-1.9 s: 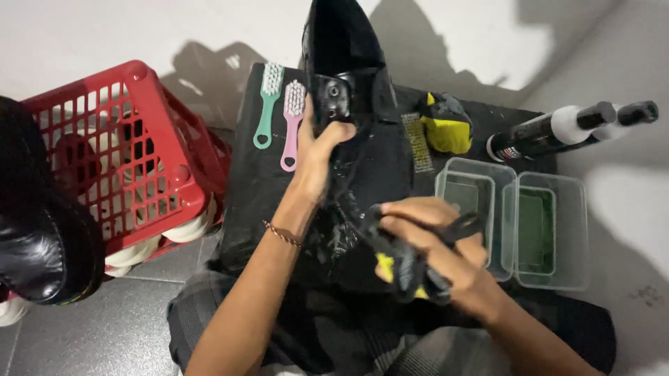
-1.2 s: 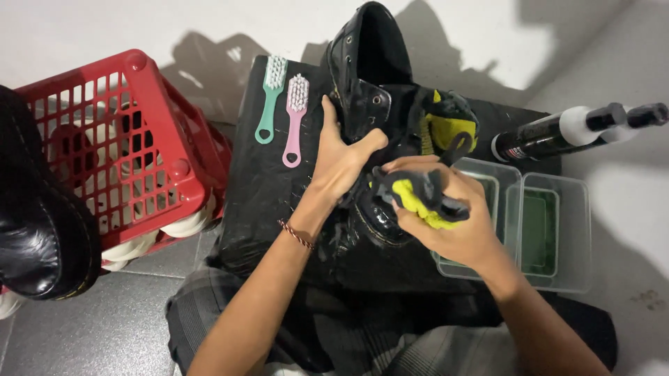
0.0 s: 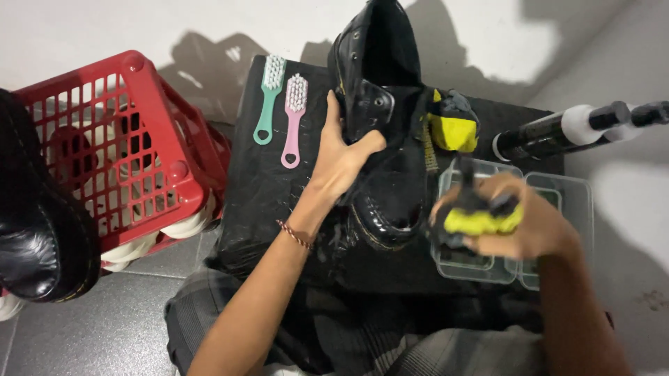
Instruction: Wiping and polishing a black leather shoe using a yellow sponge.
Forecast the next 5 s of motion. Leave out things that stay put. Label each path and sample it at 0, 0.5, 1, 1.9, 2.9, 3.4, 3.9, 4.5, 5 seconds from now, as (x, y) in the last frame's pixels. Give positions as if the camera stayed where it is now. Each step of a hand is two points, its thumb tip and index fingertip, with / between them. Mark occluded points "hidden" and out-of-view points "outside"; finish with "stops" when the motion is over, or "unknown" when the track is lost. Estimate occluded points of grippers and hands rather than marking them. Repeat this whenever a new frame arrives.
black leather shoe: (385, 125) (405, 166) (384, 140) (398, 141) (403, 152) (409, 153) (410, 153) (411, 139) (411, 138)
yellow and grey cloth: (476, 217) (558, 86) (486, 170) (526, 172) (506, 168) (566, 162) (497, 213) (487, 187) (491, 174)
left hand: (381, 140)/(330, 92) (362, 172)/(385, 153) (342, 154)/(358, 150) (356, 153)/(350, 156) (368, 173)/(389, 152) (373, 164)/(370, 152) (366, 175)/(390, 149) (386, 164)/(378, 91) (342, 147)/(387, 123)
right hand: (466, 247)/(452, 239) (531, 91)/(547, 62) (446, 176)/(471, 156) (534, 187)/(509, 185) (487, 174)/(488, 176) (531, 222)/(577, 185) (504, 204)/(487, 179) (487, 203)/(485, 178) (518, 182)/(495, 166)

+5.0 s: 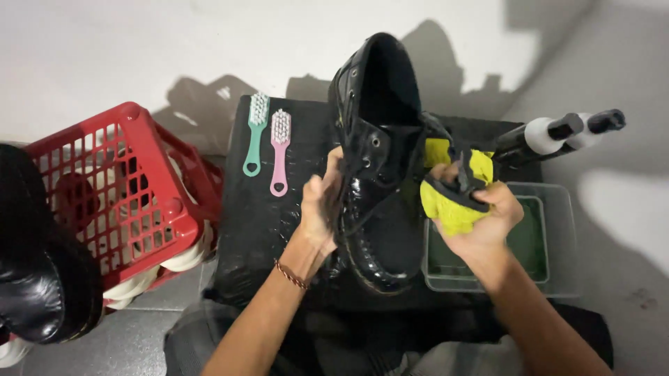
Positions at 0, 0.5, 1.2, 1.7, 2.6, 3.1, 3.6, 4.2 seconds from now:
black leather shoe: (378, 165) (354, 176) (364, 180) (357, 192) (352, 167) (359, 165) (360, 157) (367, 175)
yellow and grey cloth: (458, 191) (422, 228) (409, 67) (377, 179) (418, 177) (420, 169) (358, 179) (377, 164)
left hand: (315, 179)/(357, 152) (322, 158)/(338, 155) (355, 150)/(340, 148) (349, 141)/(339, 156) (341, 126)/(341, 145) (345, 125)/(335, 155) (354, 131)/(320, 165) (356, 138)/(323, 166)
right hand: (482, 196)/(461, 183) (436, 232)/(424, 220) (393, 94)/(407, 87) (360, 207)/(370, 164) (368, 184)/(389, 163) (398, 173)/(414, 151) (346, 205)/(369, 159) (377, 170)/(361, 176)

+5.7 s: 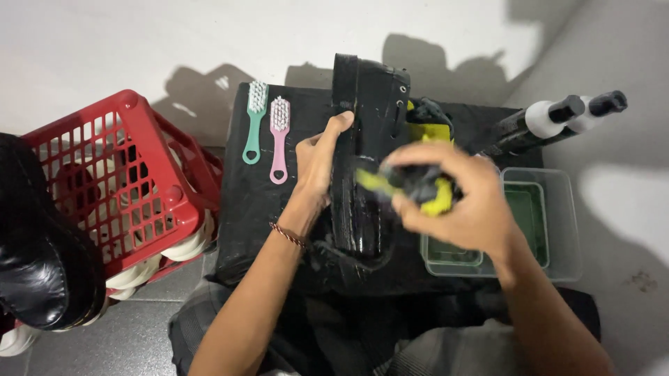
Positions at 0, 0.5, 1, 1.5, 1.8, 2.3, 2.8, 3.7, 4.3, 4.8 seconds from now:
black leather shoe: (366, 157) (374, 167) (380, 166) (384, 171) (378, 170) (380, 172) (378, 172) (371, 163) (364, 156) (363, 155)
yellow and grey cloth: (413, 186) (410, 151) (408, 246) (436, 122) (409, 160) (417, 162) (410, 177) (396, 191) (396, 206) (368, 144)
left hand: (349, 116)/(341, 136) (363, 130)/(347, 145) (368, 128)/(341, 142) (376, 137)/(365, 151) (368, 137)/(357, 150) (373, 139)/(357, 152) (376, 142)/(335, 163) (361, 132)/(332, 159) (347, 119)/(324, 153) (343, 118)/(324, 134)
right hand: (397, 199)/(393, 166) (389, 159)/(378, 142) (398, 266)/(367, 254) (428, 116)/(440, 86) (387, 169)/(387, 140) (407, 167)/(387, 152) (411, 183)/(389, 181) (390, 200)/(369, 185) (408, 197)/(380, 192) (372, 159)/(390, 133)

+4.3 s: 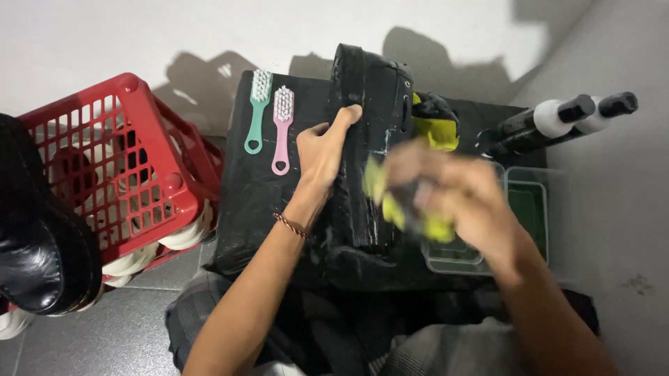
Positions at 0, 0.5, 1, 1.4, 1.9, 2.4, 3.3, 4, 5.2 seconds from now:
black leather shoe: (373, 148) (371, 148) (374, 153) (375, 150) (376, 150) (377, 153) (384, 157) (379, 162) (376, 161)
yellow and grey cloth: (408, 201) (379, 135) (390, 149) (394, 145) (405, 144) (398, 171) (432, 155) (420, 127) (432, 134)
left hand: (357, 109)/(332, 144) (352, 109)/(330, 125) (370, 117)/(334, 146) (365, 117)/(353, 137) (367, 116)/(349, 142) (371, 120)/(337, 150) (371, 112)/(348, 138) (370, 116)/(353, 146) (364, 118)/(359, 142)
right hand: (421, 191)/(391, 185) (382, 152)/(402, 125) (386, 159)/(388, 128) (380, 146)/(424, 146) (385, 180)/(382, 149) (384, 175)/(383, 170) (400, 182)/(416, 152) (391, 151)/(423, 103) (408, 149)/(433, 102)

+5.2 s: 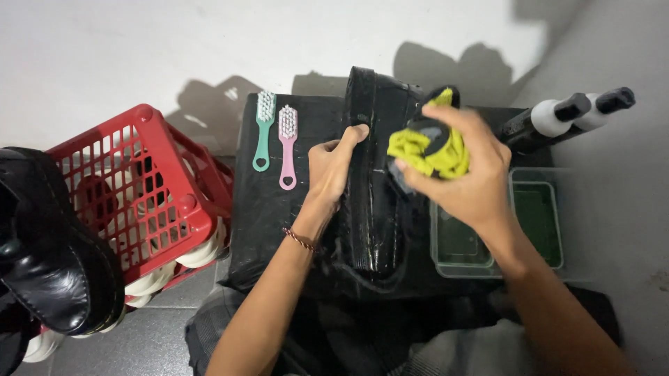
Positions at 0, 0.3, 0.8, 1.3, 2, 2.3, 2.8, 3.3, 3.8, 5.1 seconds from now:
black leather shoe: (378, 172) (383, 176) (378, 171) (378, 173) (382, 173) (379, 171) (381, 172) (369, 160) (369, 156) (365, 159)
yellow and grey cloth: (429, 144) (419, 124) (398, 207) (400, 166) (386, 187) (390, 247) (440, 126) (379, 240) (429, 98) (403, 164)
left hand: (363, 132)/(361, 155) (368, 134)/(348, 163) (365, 134)/(362, 159) (364, 135)/(361, 162) (369, 136)/(336, 165) (360, 129)/(329, 157) (367, 129)/(343, 160) (342, 126)/(341, 148) (345, 125)/(329, 149) (344, 125)/(340, 147)
right hand: (407, 159)/(427, 115) (398, 126)/(420, 88) (373, 227)/(376, 187) (385, 176)/(397, 133) (390, 189)/(366, 191) (382, 252)/(372, 257) (416, 139)/(433, 105) (390, 269)/(354, 231) (418, 123)/(466, 37) (386, 171)/(389, 131)

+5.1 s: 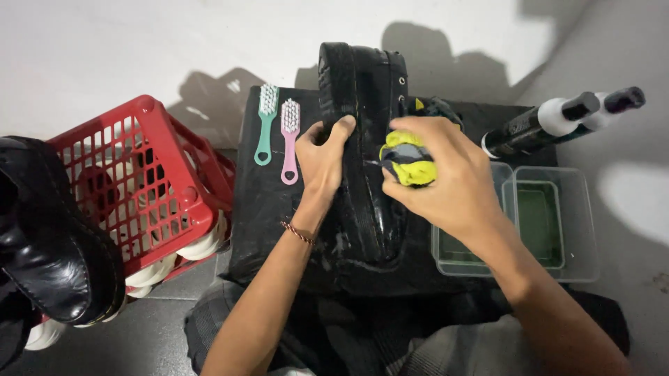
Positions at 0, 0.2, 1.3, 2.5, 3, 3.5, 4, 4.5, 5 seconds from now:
yellow and grey cloth: (408, 160) (385, 178) (434, 163) (461, 162) (448, 180) (397, 245) (430, 118) (398, 145) (454, 209)
left hand: (348, 119)/(343, 141) (358, 121)/(350, 140) (370, 127)/(356, 145) (363, 124)/(353, 139) (347, 117)/(339, 144) (332, 112)/(330, 142) (347, 120)/(325, 152) (356, 126)/(333, 154) (337, 112)/(325, 144)
right hand: (390, 167)/(394, 126) (373, 184)/(375, 152) (408, 165)/(415, 146) (437, 177)/(434, 160) (428, 197)/(423, 177) (375, 263)/(373, 239) (443, 119)/(449, 76) (378, 165)/(393, 139) (460, 248)/(452, 217)

